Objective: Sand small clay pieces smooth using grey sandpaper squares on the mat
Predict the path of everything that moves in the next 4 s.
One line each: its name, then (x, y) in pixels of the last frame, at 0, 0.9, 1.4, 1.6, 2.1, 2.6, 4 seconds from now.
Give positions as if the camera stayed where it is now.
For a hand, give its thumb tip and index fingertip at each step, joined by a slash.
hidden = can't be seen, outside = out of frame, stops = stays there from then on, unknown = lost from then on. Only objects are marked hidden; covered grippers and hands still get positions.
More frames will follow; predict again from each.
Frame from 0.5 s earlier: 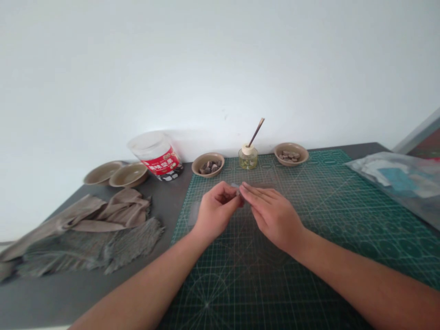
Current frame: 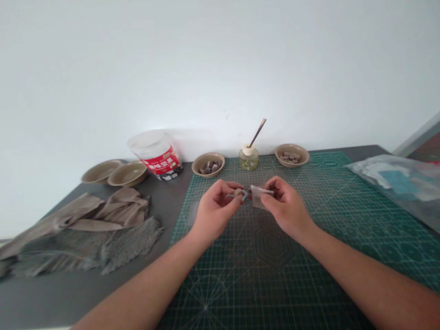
small brown clay piece: (239, 192) (245, 196) (248, 199) (247, 201) stops
light grey sandpaper square: (261, 196) (269, 201) (262, 195) (260, 199) (260, 201) (260, 205) (260, 208)
left hand: (244, 196)/(233, 199) (250, 202)/(247, 193) (254, 207)/(250, 199) (254, 210)/(250, 201) (253, 209)/(252, 201) stops
right hand: (260, 195)/(265, 195) (260, 193)/(264, 194) (254, 203)/(254, 199) (253, 205)/(250, 202) (255, 205)/(249, 203) (254, 209)/(246, 203) (252, 212)/(245, 208)

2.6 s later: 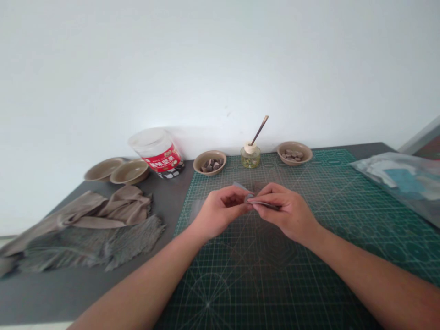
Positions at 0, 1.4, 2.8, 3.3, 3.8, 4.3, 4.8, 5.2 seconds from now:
right hand: (256, 207)/(248, 201) (254, 210)/(247, 207) (256, 211)/(246, 204) (257, 210)/(246, 204) (257, 211)/(247, 206) (257, 211)/(247, 206) (263, 200)/(254, 193) (258, 204)/(250, 197)

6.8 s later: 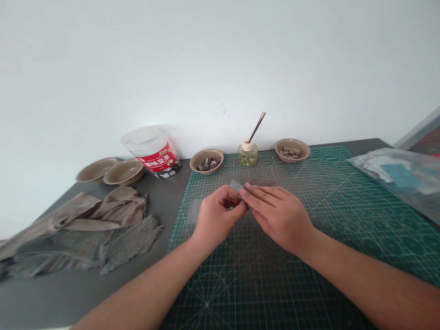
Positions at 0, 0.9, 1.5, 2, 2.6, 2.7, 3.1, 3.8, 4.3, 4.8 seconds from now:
small brown clay piece: (243, 199) (245, 193) (244, 195) (241, 191) (245, 190) (246, 192) (242, 195) stops
light grey sandpaper square: (250, 203) (257, 191) (250, 199) (261, 192) (267, 188) (264, 191) (250, 198) stops
left hand: (247, 201)/(241, 206) (248, 199)/(242, 202) (247, 200)/(242, 204) (247, 197)/(235, 200) (248, 198)/(246, 190) (249, 200)/(245, 197) (245, 200)/(241, 203) (247, 198)/(240, 201) (244, 199)/(238, 203) (246, 199)/(237, 202)
right hand: (254, 205)/(241, 191) (259, 194)/(250, 182) (255, 202)/(242, 189) (257, 194)/(254, 186) (264, 189)/(266, 187) (264, 194)/(254, 185) (256, 206)/(238, 191) (259, 200)/(244, 186) (257, 206)/(240, 189) (258, 200)/(241, 185)

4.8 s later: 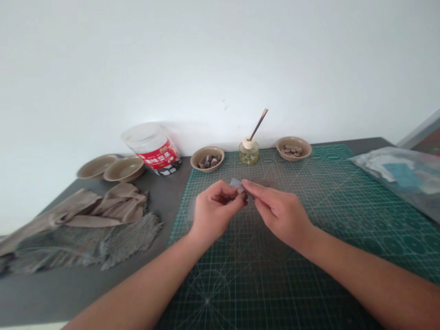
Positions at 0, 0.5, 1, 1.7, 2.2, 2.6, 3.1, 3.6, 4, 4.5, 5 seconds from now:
light grey sandpaper square: (251, 195) (247, 203) (251, 195) (247, 202) (251, 198) (256, 191) (250, 195) (250, 195) (252, 192) (266, 190) (263, 227)
left hand: (246, 198)/(237, 201) (245, 198)/(236, 203) (247, 198)/(237, 203) (244, 198)/(240, 201) (248, 200)/(239, 205) (246, 199)/(239, 200) (245, 197)/(241, 200) (248, 200)/(236, 204) (249, 198)/(236, 203) (246, 194)/(240, 184) (247, 195)/(237, 187)
right hand: (258, 199)/(242, 183) (256, 207)/(238, 189) (258, 201)/(241, 184) (256, 206)/(237, 187) (258, 203)/(241, 186) (262, 197)/(246, 181) (257, 205)/(240, 185) (257, 205)/(241, 185) (260, 198)/(245, 181) (265, 192)/(255, 176) (268, 218)/(264, 207)

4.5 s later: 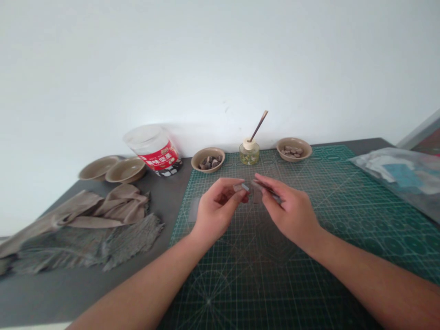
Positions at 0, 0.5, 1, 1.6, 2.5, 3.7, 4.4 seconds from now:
small brown clay piece: (241, 188) (242, 190) (258, 208) (262, 216) (265, 217) (265, 220) (270, 221)
light grey sandpaper square: (266, 191) (264, 228) stops
left hand: (247, 194)/(241, 185) (248, 196)/(238, 188) (258, 217)/(258, 210) (263, 218)/(267, 220) (258, 221)/(261, 215) (260, 235)/(256, 225) (257, 232)/(255, 222)
right hand: (266, 193)/(256, 176) (269, 219)/(265, 207) (260, 220)/(263, 211) (265, 221)/(260, 215) (267, 223)/(263, 213) (270, 231)/(270, 226) (278, 229)/(271, 225)

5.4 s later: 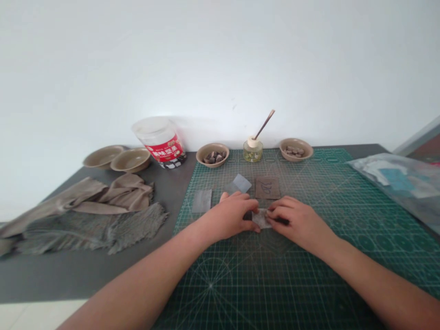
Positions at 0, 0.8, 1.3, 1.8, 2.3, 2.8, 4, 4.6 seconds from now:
small brown clay piece: (269, 214) (268, 215) (262, 215) (261, 218) (262, 213) (262, 218) (264, 206) (246, 185)
left hand: (260, 231)/(255, 216) (256, 225)/(255, 215) (256, 225)/(256, 215) (256, 226)/(256, 215) (256, 225)/(255, 215) (256, 226)/(256, 215) (261, 214)/(262, 212) (250, 189)/(246, 188)
right hand: (268, 223)/(268, 227) (265, 221)/(266, 224) (262, 221)/(263, 225) (266, 223)/(268, 227) (265, 219)/(267, 224) (266, 221)/(268, 225) (268, 214)/(267, 212) (265, 227)/(263, 211)

